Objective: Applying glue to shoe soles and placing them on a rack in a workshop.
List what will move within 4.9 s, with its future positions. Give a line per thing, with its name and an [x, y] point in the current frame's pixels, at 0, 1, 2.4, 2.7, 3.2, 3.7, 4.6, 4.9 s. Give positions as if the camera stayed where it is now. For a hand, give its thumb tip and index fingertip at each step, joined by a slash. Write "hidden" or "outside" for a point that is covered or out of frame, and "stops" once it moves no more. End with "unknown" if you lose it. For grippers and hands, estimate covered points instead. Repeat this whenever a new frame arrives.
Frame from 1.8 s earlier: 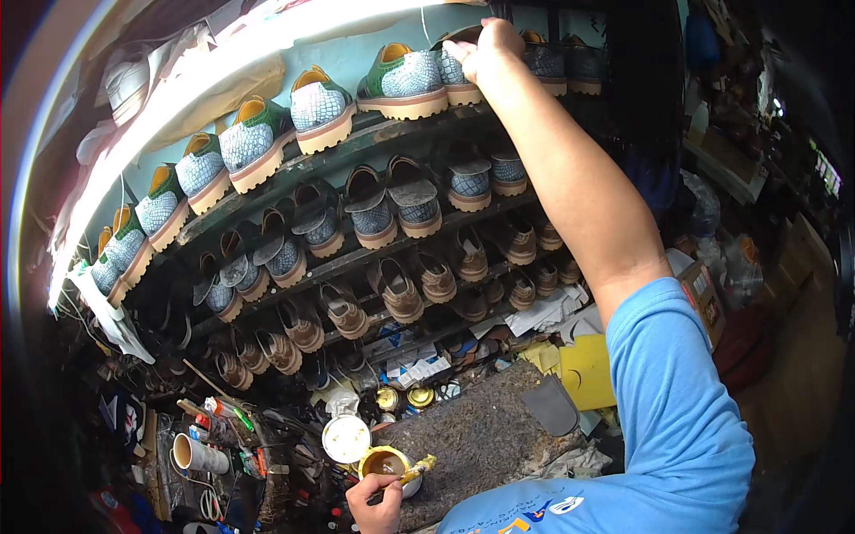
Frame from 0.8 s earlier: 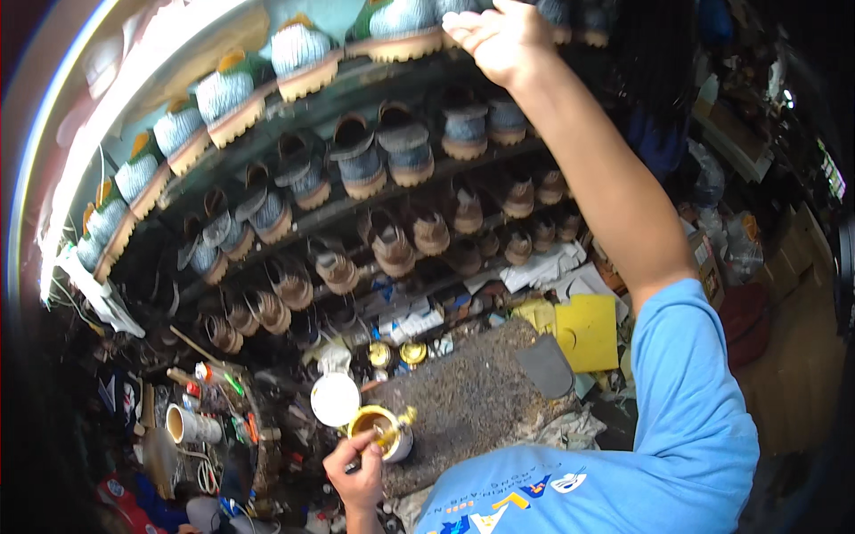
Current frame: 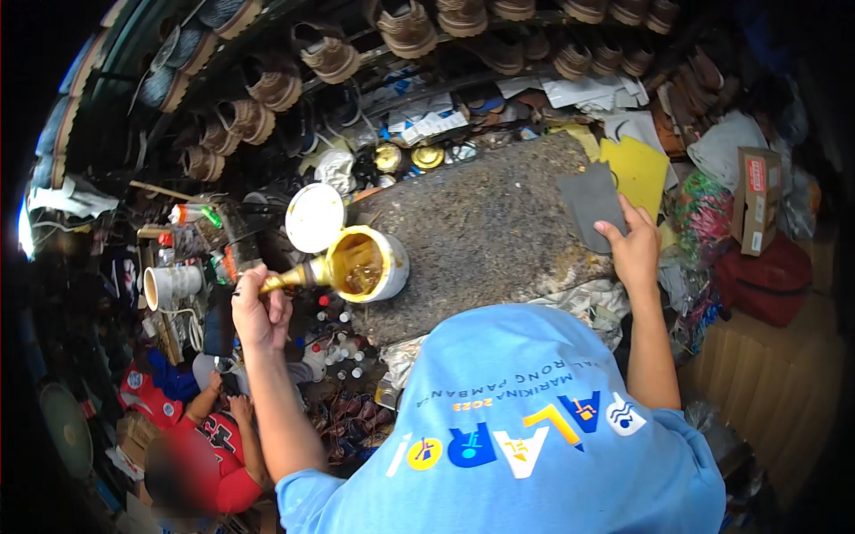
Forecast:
yellow glue brush: [297, 276] [383, 236] [511, 211] [502, 194] [489, 210] [497, 215] [468, 214] [463, 215]
gray rounded sole piece: [593, 206] [500, 224] [512, 231] [509, 230] [509, 230] [511, 230] [510, 222] [510, 222]
left hand: [250, 269]/[265, 281] [329, 249]/[344, 236] [511, 212]/[503, 215] [497, 190]/[486, 194] [479, 201]/[475, 205] [479, 226]/[479, 223] [461, 218]/[461, 220] [452, 216]/[450, 220]
right hand: [598, 227]/[619, 199] [515, 227]/[525, 209] [519, 280]/[527, 271] stops

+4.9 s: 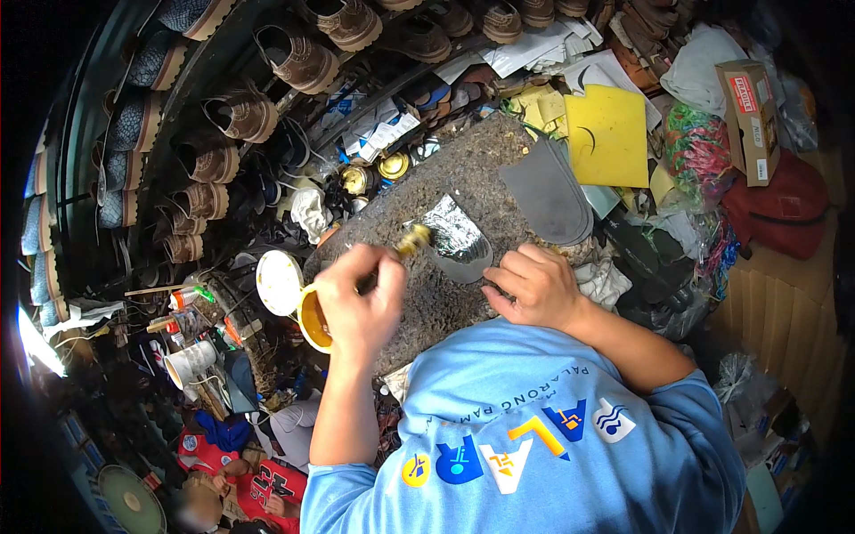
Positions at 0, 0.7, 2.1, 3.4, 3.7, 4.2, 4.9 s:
yellow glue brush: [399, 250] [442, 267] [450, 252] [425, 273] [438, 296] [377, 235] [425, 255]
left hand: [387, 256]/[388, 259] [432, 273]/[428, 280] [432, 269]/[433, 267] [415, 290]/[421, 284] [418, 296]/[422, 291] [368, 235]/[367, 235] [405, 253]/[407, 254]

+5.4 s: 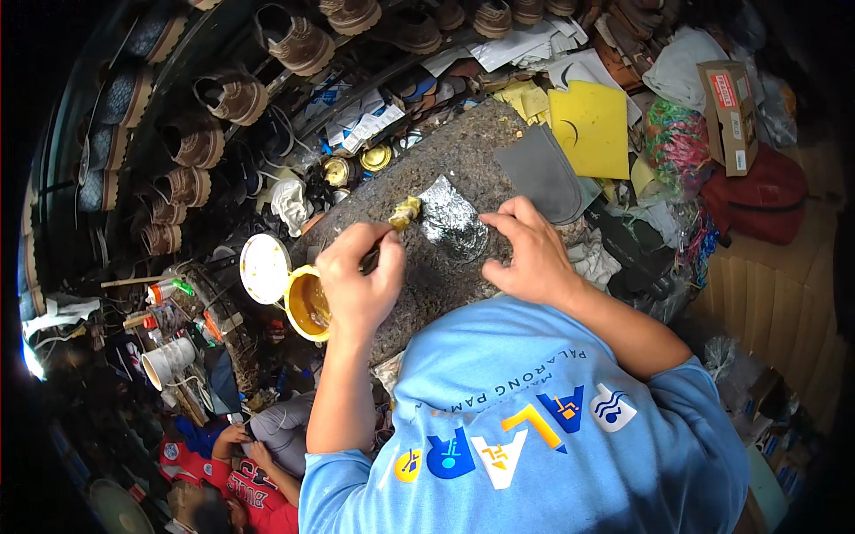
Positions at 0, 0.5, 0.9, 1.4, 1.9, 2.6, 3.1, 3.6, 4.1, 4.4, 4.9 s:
yellow glue brush: [393, 226] [384, 267] [405, 256] [423, 300] [389, 302] [363, 297] [353, 299] [349, 299] [345, 299] [349, 301] [268, 335]
left hand: [394, 239]/[396, 236] [379, 290]/[379, 284] [405, 271]/[405, 265] [426, 319]/[424, 313] [390, 325]/[385, 317] [365, 315]/[360, 310] [358, 317]/[352, 312] unknown
right hand: [489, 262]/[487, 215] [520, 253]/[511, 217] [506, 242]/[501, 209] [504, 233]/[496, 216] [484, 230]/[494, 228] unknown

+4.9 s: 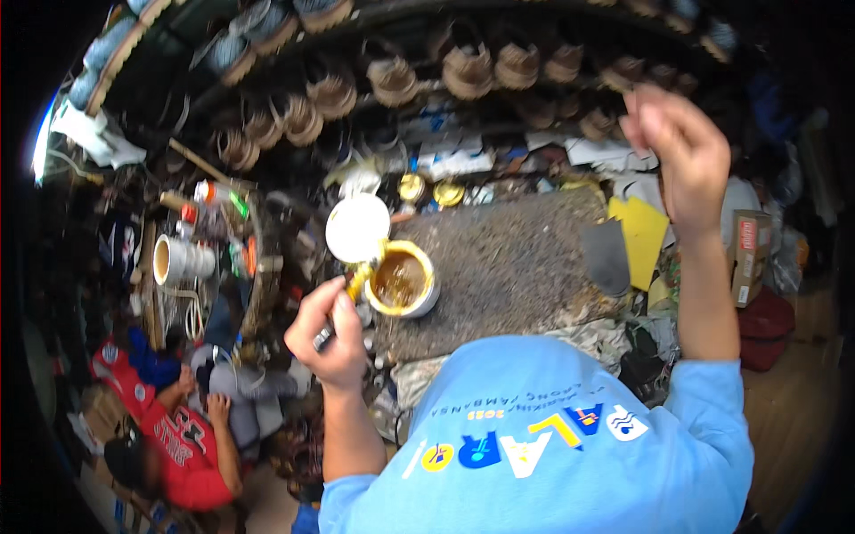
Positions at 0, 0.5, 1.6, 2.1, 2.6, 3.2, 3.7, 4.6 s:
yellow glue brush: [355, 284] [355, 276] [500, 269] [534, 279] [536, 247] [529, 224] [527, 239] [505, 245]
gray rounded sole piece: [605, 256] [606, 261] [526, 263] [526, 263] [529, 267] stops
left hand: [342, 294]/[345, 290] [311, 262]/[326, 274] [480, 270]/[484, 265] [534, 280]/[528, 280] [537, 255]/[527, 260] [530, 217]/[515, 218] [518, 228]/[509, 234] [503, 251]/[495, 256]
right hand: [659, 117]/[644, 103] [605, 281]/[626, 255] [538, 302]/[546, 293] [538, 319]/[542, 305] stops

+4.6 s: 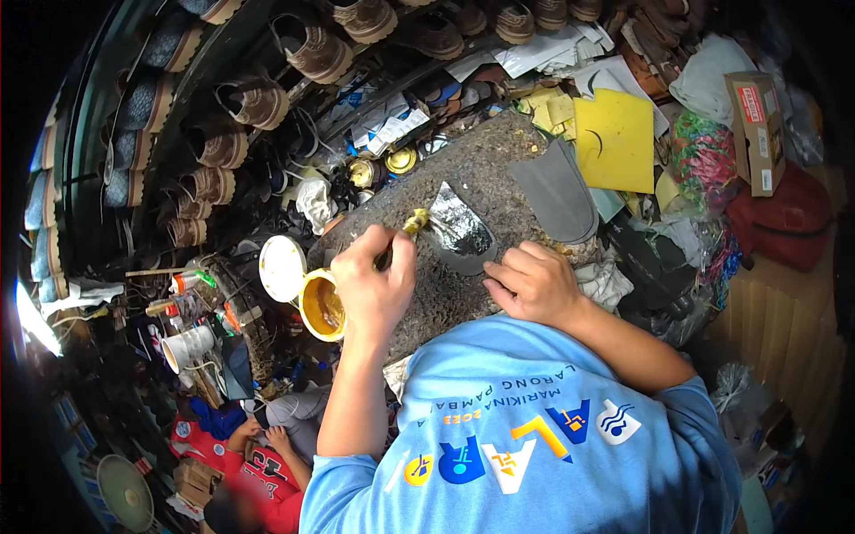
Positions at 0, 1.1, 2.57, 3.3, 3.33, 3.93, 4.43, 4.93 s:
yellow glue brush: [407, 230] [469, 272] [441, 277] [436, 285] [425, 274] [429, 216] [424, 187] [414, 207]
left hand: [405, 239]/[403, 246] [457, 273]/[460, 270] [420, 285]/[425, 279] [420, 290]/[421, 288] [417, 293]/[419, 291] [416, 219]/[418, 219] [426, 191]/[421, 187] [400, 218]/[402, 217]
right hand: [493, 285]/[494, 273] [510, 286]/[524, 284] [507, 279]/[522, 277] [506, 275]/[519, 274] [506, 274]/[519, 274] [497, 268]/[510, 251] [485, 279]/[501, 233] [483, 284]/[495, 233]

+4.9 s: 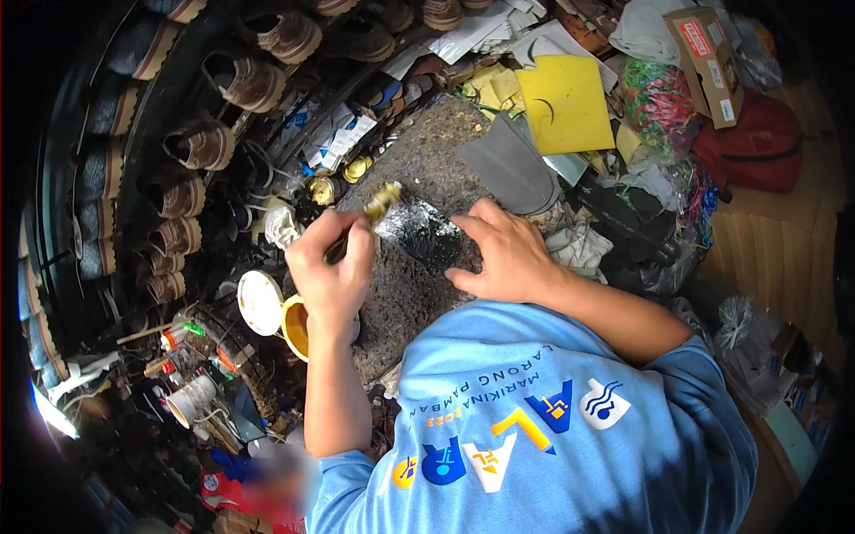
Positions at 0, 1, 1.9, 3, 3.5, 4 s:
yellow glue brush: [369, 214] [371, 237] [370, 313] [347, 322] [334, 326] [326, 342]
gray rounded sole piece: [422, 230] [417, 230] [414, 229] [388, 216] hidden hidden
left hand: [357, 227]/[360, 226] [370, 247]/[371, 246] [375, 341]/[370, 333] [355, 344]/[348, 336] [344, 340]/[335, 334] [337, 357]/[330, 352]
right hand: [457, 274]/[458, 221] [493, 255]/[479, 209] [476, 239]/[466, 202] [452, 180]/[428, 175] unknown

